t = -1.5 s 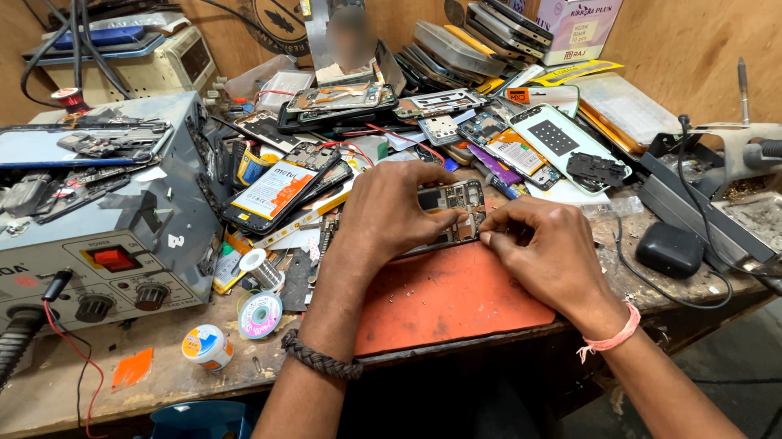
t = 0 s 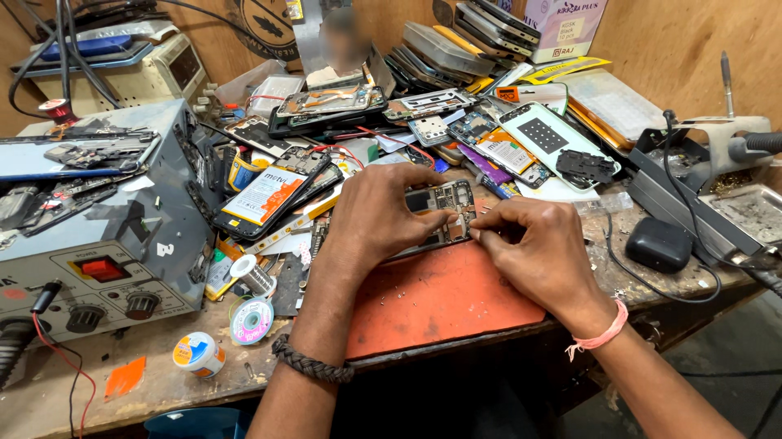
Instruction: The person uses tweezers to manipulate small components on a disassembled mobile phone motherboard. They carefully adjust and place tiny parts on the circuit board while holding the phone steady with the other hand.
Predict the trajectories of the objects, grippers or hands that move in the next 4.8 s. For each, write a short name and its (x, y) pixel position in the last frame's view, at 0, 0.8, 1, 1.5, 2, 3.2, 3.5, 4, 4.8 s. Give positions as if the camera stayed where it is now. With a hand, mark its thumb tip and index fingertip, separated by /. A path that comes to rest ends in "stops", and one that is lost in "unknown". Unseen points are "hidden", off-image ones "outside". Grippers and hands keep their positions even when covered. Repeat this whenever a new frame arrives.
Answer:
right hand: (479, 229)/(476, 220) (480, 233)/(480, 222) (483, 224)/(483, 215) (493, 219)/(483, 201) (482, 230)/(484, 222) stops

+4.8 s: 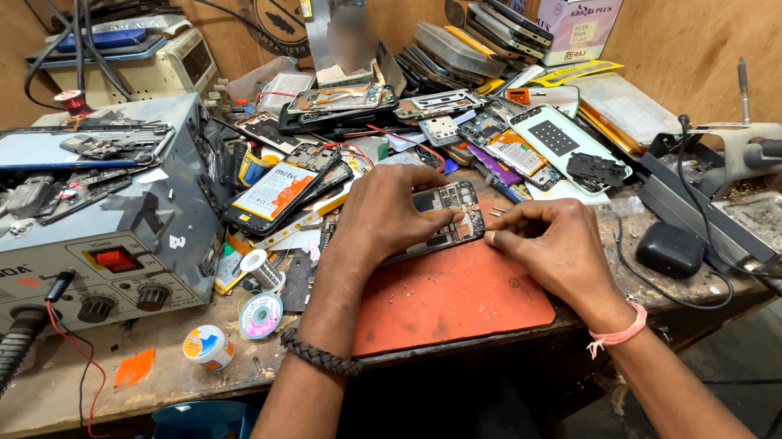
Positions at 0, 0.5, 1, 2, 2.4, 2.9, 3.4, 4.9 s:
left hand: (455, 216)/(440, 182) (456, 216)/(441, 182) (457, 215)/(441, 180) (457, 216)/(442, 182) (456, 217)/(441, 183) (457, 217)/(442, 182) (456, 215)/(443, 180) (459, 210)/(460, 178)
right hand: (494, 236)/(494, 226) (492, 234)/(492, 226) (492, 235)/(493, 227) (495, 230)/(497, 222) (497, 226)/(497, 217) (494, 230)/(494, 220) (492, 236)/(494, 228) (479, 238)/(471, 222)

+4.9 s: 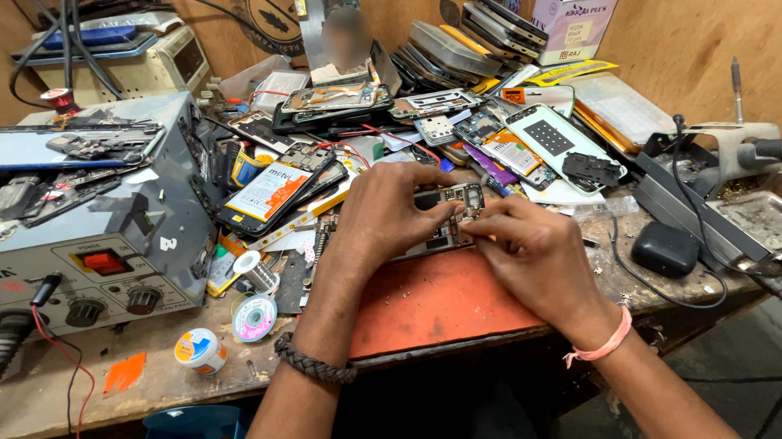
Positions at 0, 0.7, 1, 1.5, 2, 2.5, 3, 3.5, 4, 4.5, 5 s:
left hand: (456, 211)/(457, 179) (458, 208)/(456, 179) (457, 209)/(455, 178) (457, 210)/(457, 179) (457, 208)/(454, 179) (457, 209)/(451, 180) (457, 210)/(451, 182) (468, 222)/(449, 186) (468, 235)/(458, 184) stops
right hand: (476, 239)/(468, 223) (474, 253)/(468, 246) (473, 243)/(467, 233) (473, 241)/(469, 230) (475, 242)/(470, 231) (472, 250)/(468, 241) (474, 251)/(470, 243) (502, 203)/(494, 183) (491, 214)/(487, 194) (493, 207)/(493, 187) (483, 215)/(483, 195)

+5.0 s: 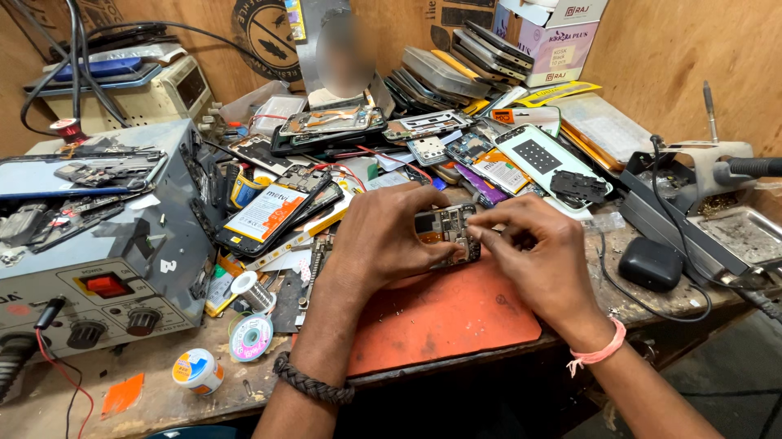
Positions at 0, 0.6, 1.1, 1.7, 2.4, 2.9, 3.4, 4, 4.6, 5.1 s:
right hand: (474, 233)/(473, 214) (482, 228)/(485, 212) (489, 219)/(492, 212) (487, 221)/(489, 215) (484, 226)/(485, 214) (493, 217)/(490, 215) (500, 220)/(498, 221) (494, 221)/(495, 219) (487, 220)/(490, 211) (493, 220)/(494, 216)

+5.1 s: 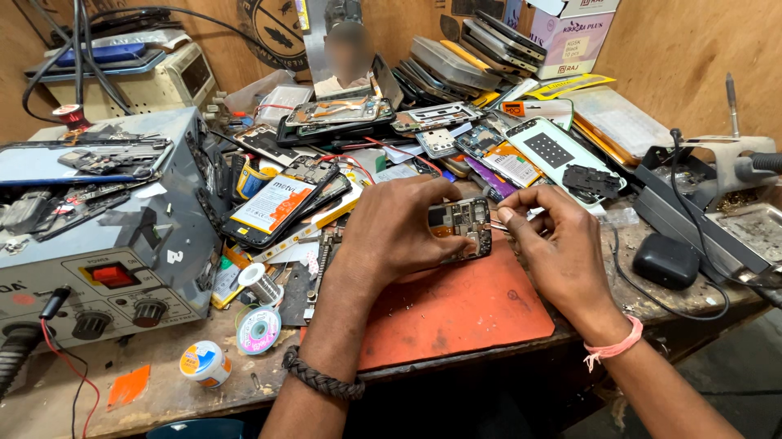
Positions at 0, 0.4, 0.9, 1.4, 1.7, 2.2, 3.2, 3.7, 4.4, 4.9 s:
right hand: (505, 213)/(505, 210) (504, 213)/(507, 208) (502, 215)/(504, 210) (501, 214)/(505, 206) (501, 216)/(504, 204) (500, 216)/(506, 205) (507, 218)/(509, 220) (506, 216)/(504, 217) (492, 229)/(495, 213) (492, 236)/(490, 225)

